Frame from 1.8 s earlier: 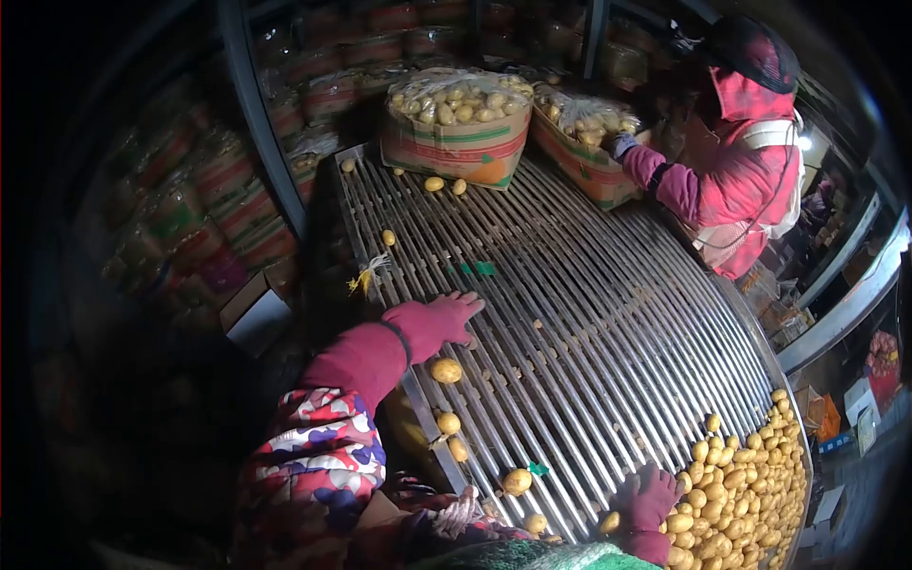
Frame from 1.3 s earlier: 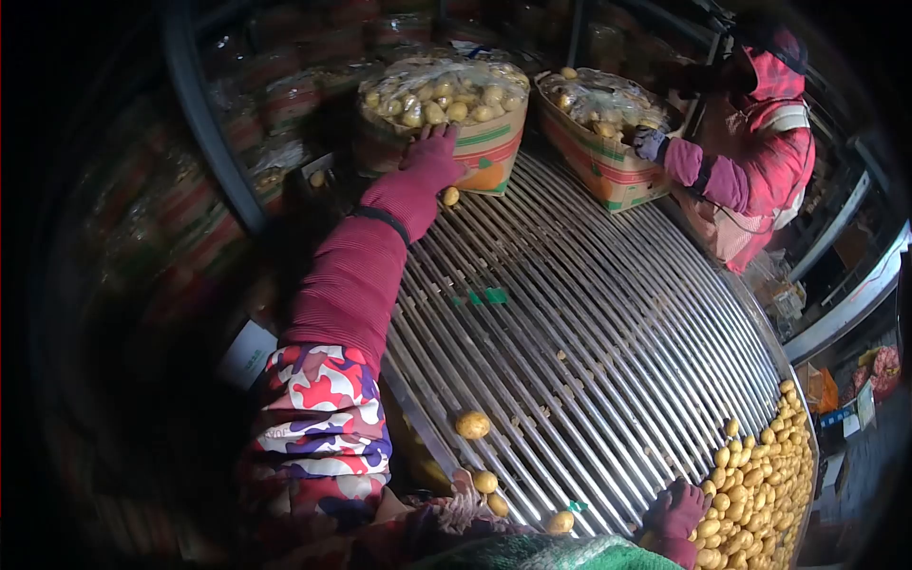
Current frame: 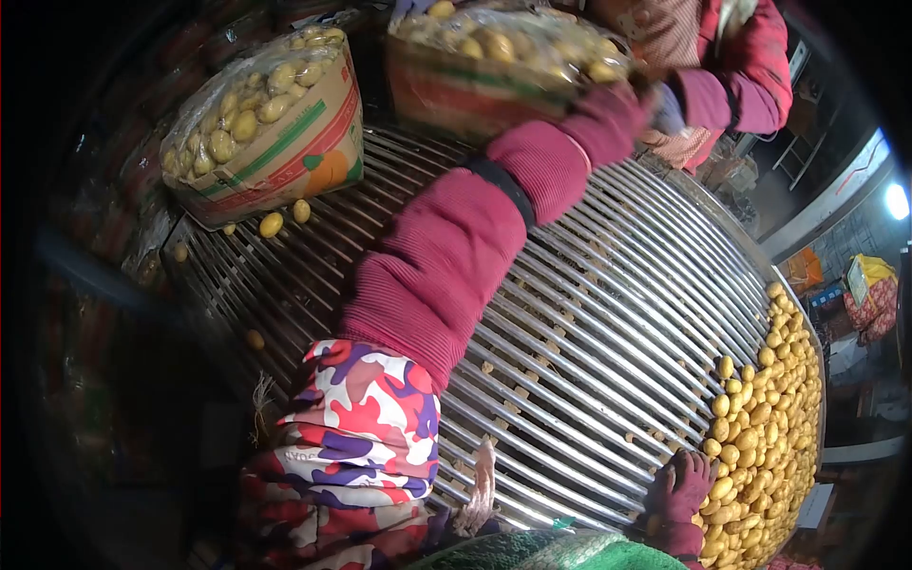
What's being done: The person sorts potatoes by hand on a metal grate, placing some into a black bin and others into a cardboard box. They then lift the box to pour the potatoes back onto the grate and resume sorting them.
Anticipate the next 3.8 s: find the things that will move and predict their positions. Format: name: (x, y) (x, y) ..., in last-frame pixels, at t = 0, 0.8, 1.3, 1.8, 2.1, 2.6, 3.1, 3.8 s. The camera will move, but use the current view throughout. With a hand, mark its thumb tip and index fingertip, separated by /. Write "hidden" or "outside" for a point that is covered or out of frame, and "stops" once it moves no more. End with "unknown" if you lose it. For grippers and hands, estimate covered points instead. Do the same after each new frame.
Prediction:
printed cardboard potato box: (502, 78) (645, 264) (651, 270) (627, 270) (634, 271) (622, 252) (621, 233) (611, 236)
clear plastic liner bag: (513, 36) (694, 222) (717, 234) (697, 233) (699, 236) (670, 200) (649, 191) (635, 195)
left hand: (628, 135)/(637, 92) (623, 347)/(673, 294) (653, 359)/(680, 294) (619, 350)/(636, 288) (624, 343)/(636, 299) (644, 356)/(653, 308) (660, 365)/(661, 334) (662, 367)/(658, 326)
right hand: (668, 472)/(683, 454) (672, 469)/(687, 453) (671, 466)/(686, 452) (668, 463)/(684, 450) (668, 453)/(686, 431) (724, 255)/(716, 258) (719, 284)/(715, 292) (712, 287)/(706, 296)

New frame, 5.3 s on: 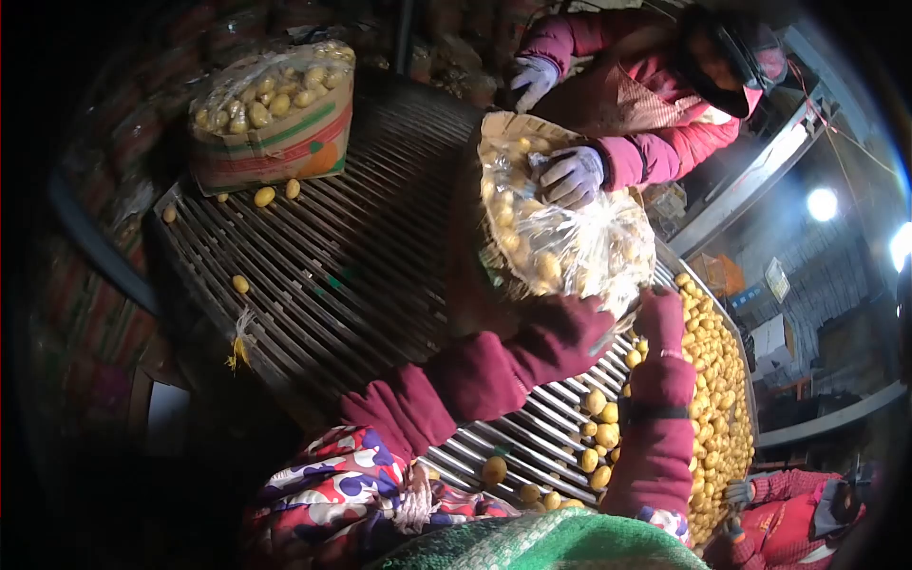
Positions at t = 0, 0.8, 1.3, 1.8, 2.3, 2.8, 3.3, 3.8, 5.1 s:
printed cardboard potato box: (549, 235) (541, 310) (537, 329) (537, 329) (537, 329) (557, 279) (563, 269) (563, 274) (559, 279)
knife with wooden handle: (498, 505) (498, 505) (498, 505) (534, 489) (580, 465) (639, 428) (615, 339) (594, 336) (535, 461)
clear plastic liner bag: (570, 228) (575, 293) (579, 313) (579, 313) (579, 313) (593, 268) (593, 243) (591, 249) (603, 246)
left hand: (608, 345)/(602, 325) (532, 329)/(544, 310) (490, 365)/(518, 352) (367, 371)/(378, 352) (422, 373)/(443, 356) (519, 274)/(561, 278) (539, 287)/(563, 280) (545, 294)/(568, 290) (560, 336)/(587, 273)
right hand: (640, 293)/(646, 297) (600, 435)/(599, 424) (527, 500)/(530, 482) (499, 505)/(503, 492) (482, 504)/(483, 486) (640, 474)/(625, 433) (629, 363)/(628, 346) (605, 356)/(607, 351) (538, 468)/(535, 464)

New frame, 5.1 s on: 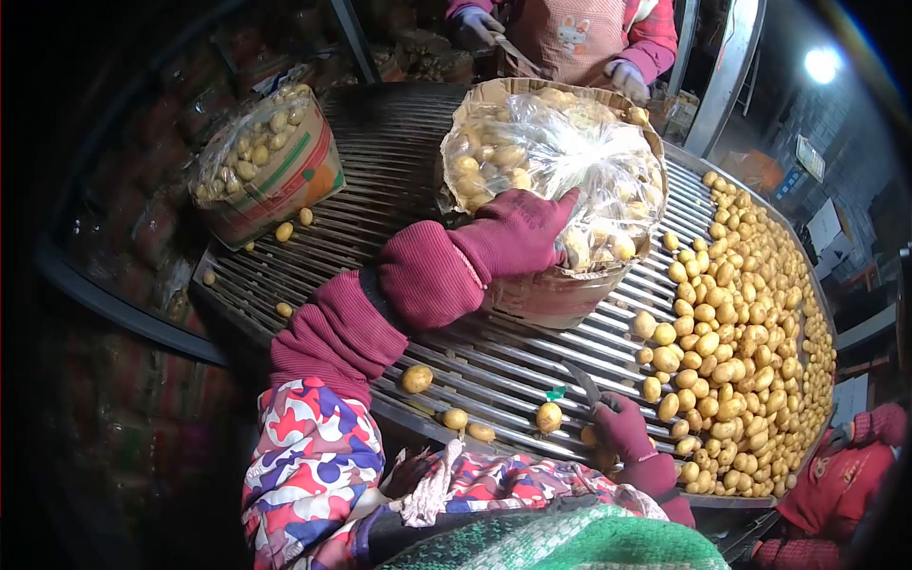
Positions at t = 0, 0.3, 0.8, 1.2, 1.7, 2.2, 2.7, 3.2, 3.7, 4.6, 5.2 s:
printed cardboard potato box: (553, 207) (553, 208) (550, 210) (541, 204) (541, 206) (545, 207) (543, 199) (544, 198) (540, 182) (536, 203) (554, 216)
knife with wooden handle: (594, 402) (598, 397) (599, 402) (626, 380) (705, 282) (667, 260) (688, 238) (667, 175) (682, 180) (431, 204) (616, 375)
clear plastic liner bag: (567, 157) (573, 156) (580, 163) (557, 134) (550, 137) (553, 145) (551, 144) (546, 143) (542, 152) (535, 154) (579, 184)
left hand: (559, 260)/(567, 189) (552, 233)/(580, 191) (556, 149)/(584, 127) (608, 215)/(644, 182) (628, 216)/(637, 182) (631, 189)/(627, 173) (632, 234)/(633, 214) (630, 238)/(633, 221) (621, 264)/(627, 220) (626, 302)/(634, 274) (572, 202)/(615, 163)
right hand: (595, 408)/(594, 405) (598, 407)/(593, 406) (596, 409)/(596, 401) (629, 380)/(616, 372) (716, 288)/(701, 257) (677, 281)/(664, 263) (700, 249)/(682, 227) (667, 179)/(670, 181) (679, 183)/(669, 152) (508, 221)/(469, 182) (619, 385)/(614, 370)

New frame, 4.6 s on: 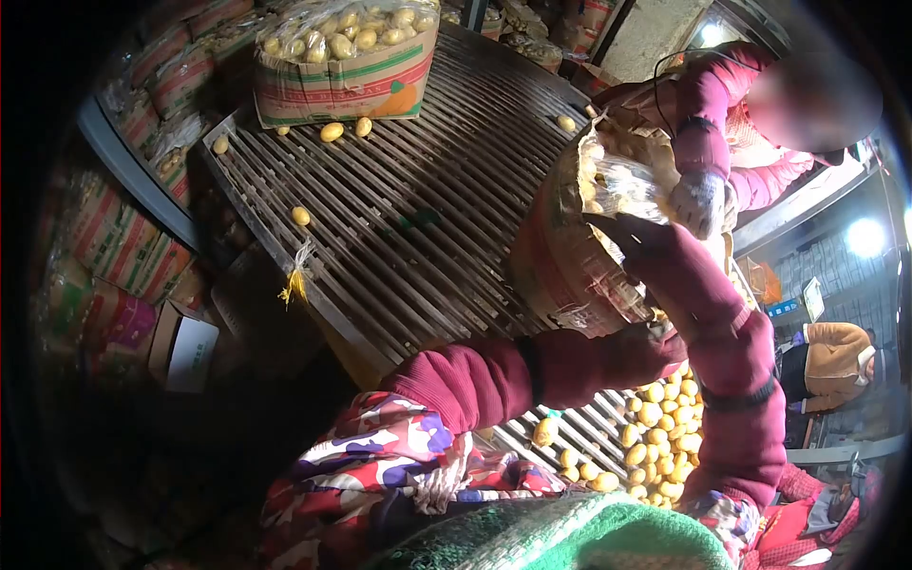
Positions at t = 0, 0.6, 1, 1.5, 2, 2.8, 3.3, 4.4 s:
printed cardboard potato box: (613, 235) (627, 257) (615, 249) (617, 242) (632, 246) stops
knife with wooden handle: (620, 235) (612, 414) (611, 415) (611, 424) (607, 421) (614, 419) stops
clear plastic liner bag: (634, 192) (662, 244) (663, 202) (650, 225) (660, 211) (648, 190) (624, 183) (643, 250)
torn strip of clear plastic: hidden hidden hidden hidden hidden hidden (645, 105) (530, 75)
left hand: (665, 366)/(681, 348) (674, 271)/(719, 260) (684, 285)/(701, 293) (699, 257)/(716, 276) (714, 258)/(724, 259) (661, 279)/(674, 264) (665, 75)/(662, 60) (488, 64)/(487, 28)
right hand: (677, 295)/(658, 238) (611, 422)/(609, 407) (607, 423)/(604, 411) stops

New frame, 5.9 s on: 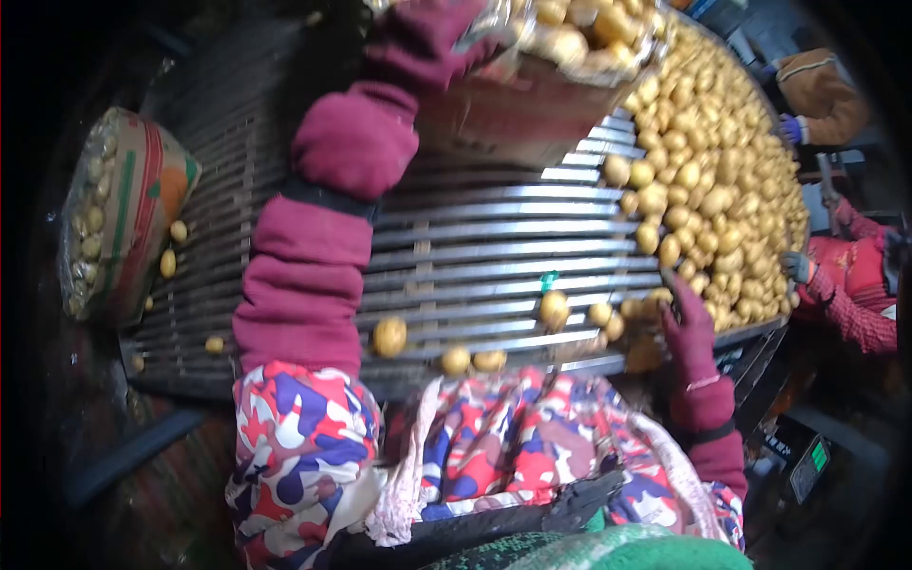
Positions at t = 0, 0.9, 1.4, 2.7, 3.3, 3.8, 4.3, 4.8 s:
printed cardboard potato box: (520, 71) (531, 39) (604, 50) (564, 60) (431, 58) (606, 72) (612, 50) outside
clear plastic liner bag: (520, 28) (475, 18) outside outside outside (741, 15) (782, 37) hidden
left hand: (510, 31)/outside (492, 12)/outside (725, 118)/(726, 90) (428, 62)/(409, 62) (265, 77)/(260, 75) (767, 181)/(767, 134) (820, 129)/(832, 96) unknown
right hand: (662, 304)/(669, 273) (695, 69)/(700, 30) (692, 165)/(698, 136) (662, 166)/(667, 151) (500, 163)/(499, 128) (653, 250)/(633, 240) (673, 207)/(645, 195) (660, 51)/(617, 49)

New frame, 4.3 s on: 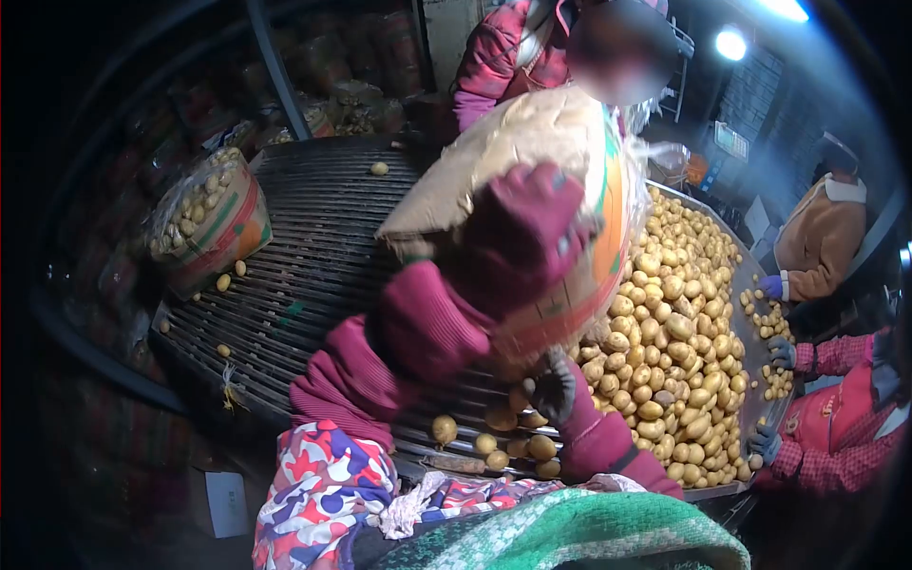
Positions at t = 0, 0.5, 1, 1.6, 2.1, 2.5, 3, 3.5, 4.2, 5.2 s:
printed cardboard potato box: (520, 228) (554, 119) (466, 158) (367, 200) (330, 220) (330, 225) (291, 239) (230, 280) (179, 425) outside
clear plastic liner bag: (641, 164) (685, 114) (561, 73) (436, 195) (400, 232) (449, 200) (592, 216) (469, 233) (400, 257) (445, 217)
left hand: (578, 226)/(577, 186) (433, 45)/(443, 33) (404, 68)/(388, 36) (406, 274)/(400, 223) (341, 264)/(338, 248) (329, 276)/(331, 251) (232, 296)/(219, 255) (218, 356)/(200, 357) (231, 462)/(233, 455) (304, 503)/(293, 496)
right hand: (551, 354)/(534, 346) (509, 221)/(491, 226) (489, 257)/(478, 247) (406, 339)/(412, 321) (452, 341)/(457, 332) (389, 325)/(372, 279) (669, 284)/(675, 272) (446, 348)/(433, 337) (444, 369)/(437, 354) (444, 317)/(440, 293)

